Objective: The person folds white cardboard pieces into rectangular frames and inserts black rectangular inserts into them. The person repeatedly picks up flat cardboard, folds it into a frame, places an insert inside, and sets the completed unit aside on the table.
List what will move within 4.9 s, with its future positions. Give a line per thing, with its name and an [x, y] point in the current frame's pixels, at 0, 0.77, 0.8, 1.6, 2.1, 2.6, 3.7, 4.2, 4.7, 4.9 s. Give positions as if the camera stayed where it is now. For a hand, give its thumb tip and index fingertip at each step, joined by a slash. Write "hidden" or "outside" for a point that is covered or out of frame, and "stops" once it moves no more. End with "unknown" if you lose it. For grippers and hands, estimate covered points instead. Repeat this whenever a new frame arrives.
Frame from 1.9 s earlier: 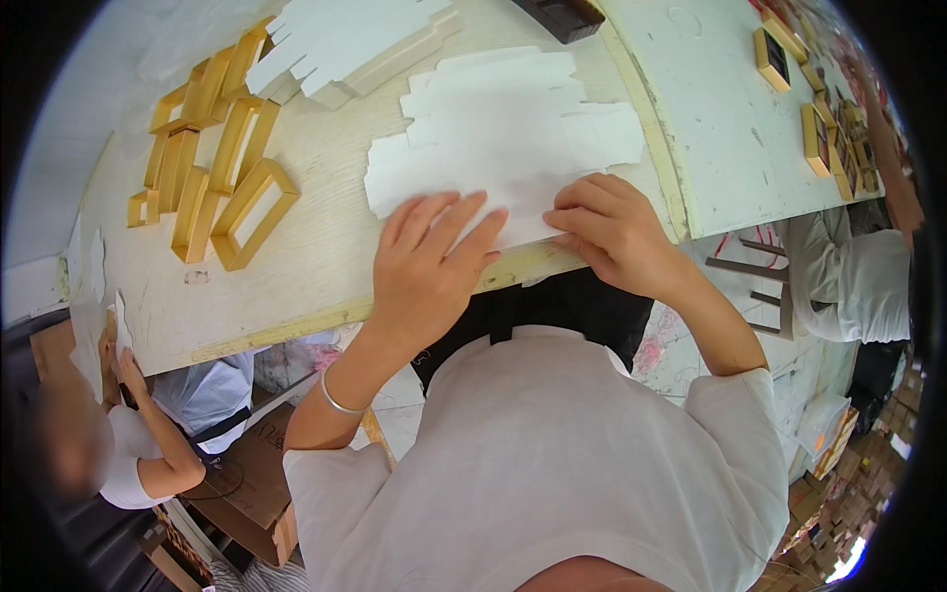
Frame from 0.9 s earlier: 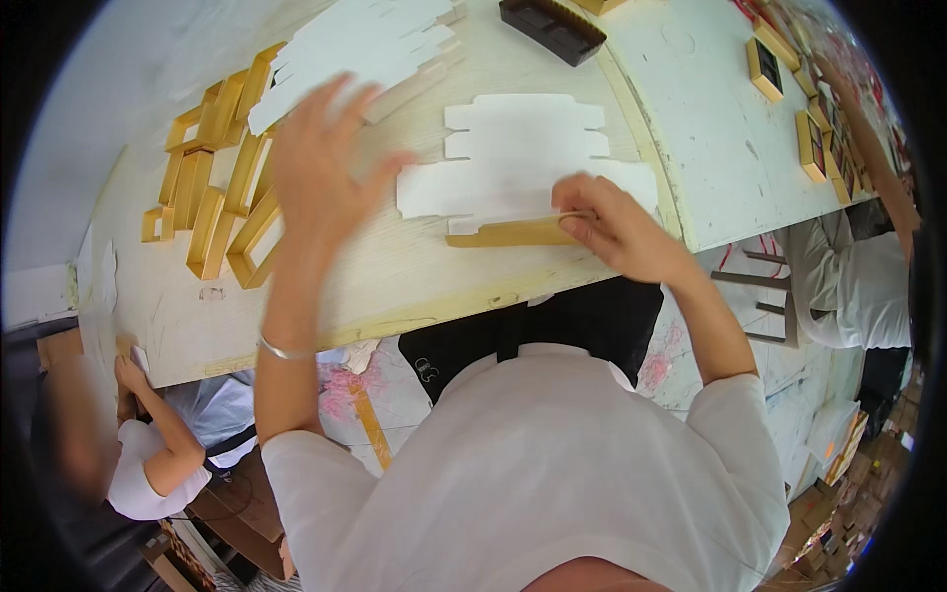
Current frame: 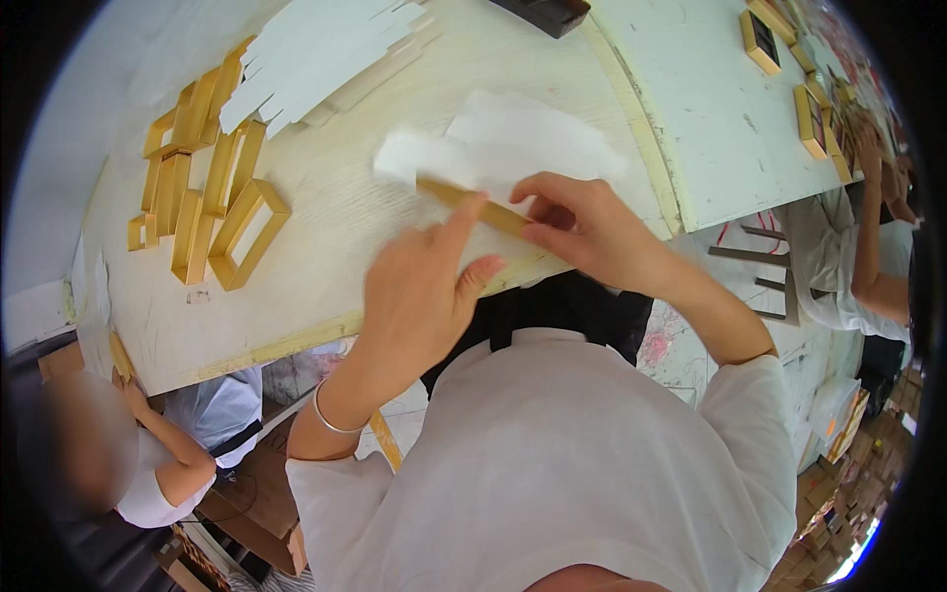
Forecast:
white and gold cardboard box blank: [506, 166] [515, 242] [518, 245] [517, 207] [504, 192] [494, 182] [476, 185] [486, 175] [480, 185] [480, 174]
left hand: [489, 256]/[475, 226] [484, 217]/[501, 178] [485, 220]/[502, 182] [477, 297]/[507, 259] [518, 264]/[515, 248] [522, 301]/[518, 233] [496, 269]/[496, 226] [506, 249]/[485, 238] [509, 257]/[502, 230] [488, 239]/[486, 198]
right hand: [527, 235]/[507, 208] [546, 289]/[537, 271] [547, 297]/[537, 279] [549, 290]/[554, 247] [543, 263]/[541, 246] [539, 273]/[537, 256] [547, 293]/[518, 258] [530, 232]/[531, 221] [532, 262]/[511, 238] [510, 246]/[507, 209]

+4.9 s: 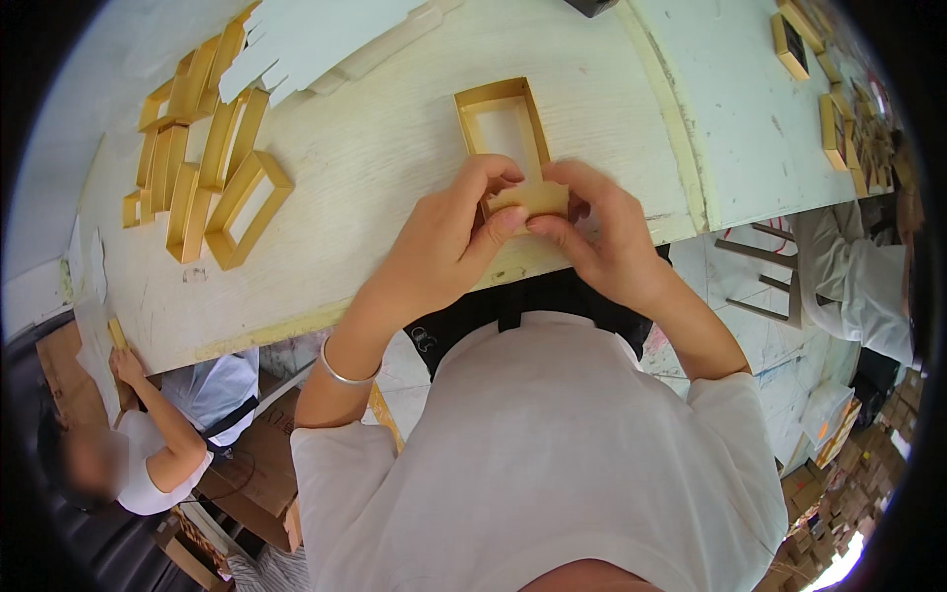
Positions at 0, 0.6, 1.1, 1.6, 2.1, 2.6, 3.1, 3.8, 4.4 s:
white and gold cardboard box blank: [506, 151] [500, 170] [479, 162] [533, 171] [557, 165] [534, 189] [505, 199] [524, 179] [799, 46]
white and gold cardboard box blank: [318, 36] [318, 36] [318, 36] [318, 36] [318, 36] [318, 36] [318, 36] [318, 36] [336, 0]
black plastic insert tray: hidden outside outside [594, 116] [552, 160] [537, 185] [517, 195] [536, 177] [803, 43]
left hand: [510, 220]/[510, 177] [483, 250]/[466, 220] [481, 229]/[448, 137] [479, 223]/[457, 133] [503, 210]/[510, 123] [475, 217]/[506, 133] [458, 227]/[484, 140] [505, 244]/[513, 165] [358, 76]/[349, 28]
right hand: [534, 230]/[534, 191] [577, 162]/[551, 113] [608, 10]/outside [629, 66]/[604, 73] [580, 144]/[572, 110] [620, 217]/[588, 184] [617, 219]/[581, 188] [556, 230]/[538, 177] [674, 23]/outside

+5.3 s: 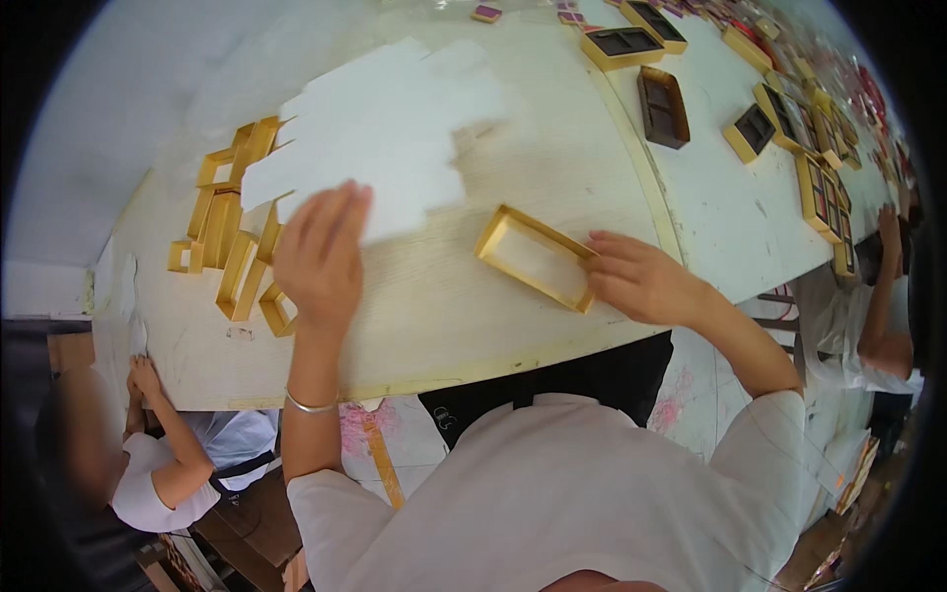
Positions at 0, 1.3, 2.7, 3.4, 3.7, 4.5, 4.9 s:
white and gold cardboard box blank: [370, 145] [366, 124] [366, 124] [415, 144] [539, 273] [547, 273] [554, 314]
black plastic insert tray: [663, 107] [572, 233] [635, 170] [702, 123] stops
folded gold cardboard box: [539, 259] [534, 266] [633, 177] [697, 128] stops
left hand: [354, 217]/[363, 192] [516, 299]/[488, 198] [452, 236]/[433, 166] [397, 226]/[399, 209] [545, 335]/[539, 318] [544, 336]/[517, 305] [507, 298]/[531, 262]
right hand: [599, 295]/[594, 281] [610, 257]/[592, 212] [670, 214]/[662, 176] [610, 279]/[612, 240] [593, 329]/[581, 297] [557, 339]/[546, 327] [610, 358]/[597, 336]

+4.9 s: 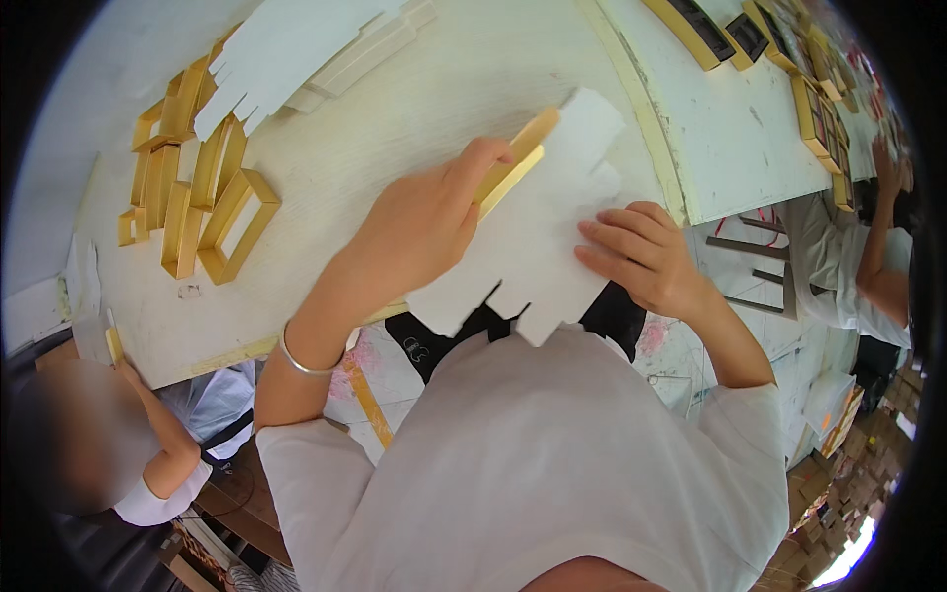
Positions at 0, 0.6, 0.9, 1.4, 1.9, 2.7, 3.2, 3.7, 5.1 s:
white and gold cardboard box blank: [525, 219] [519, 214] [502, 195] [512, 183] [502, 188] [508, 172] [487, 184] [489, 169] [477, 143]
left hand: [468, 201]/[495, 157] [473, 187]/[506, 162] [458, 203]/[491, 155] [503, 279]/[513, 237] [530, 271]/[510, 249] [501, 270]/[502, 258] [497, 263]/[491, 219] [512, 243]/[503, 235] [475, 233]/[482, 180]
right hand: [594, 272]/[579, 245] [543, 256]/[528, 241] [534, 243]/[519, 226] [537, 261]/[547, 236] [553, 279]/[534, 255] [540, 278]/[533, 259] [567, 249]/[539, 223] [534, 242]/[538, 223] [502, 221]/[487, 183]

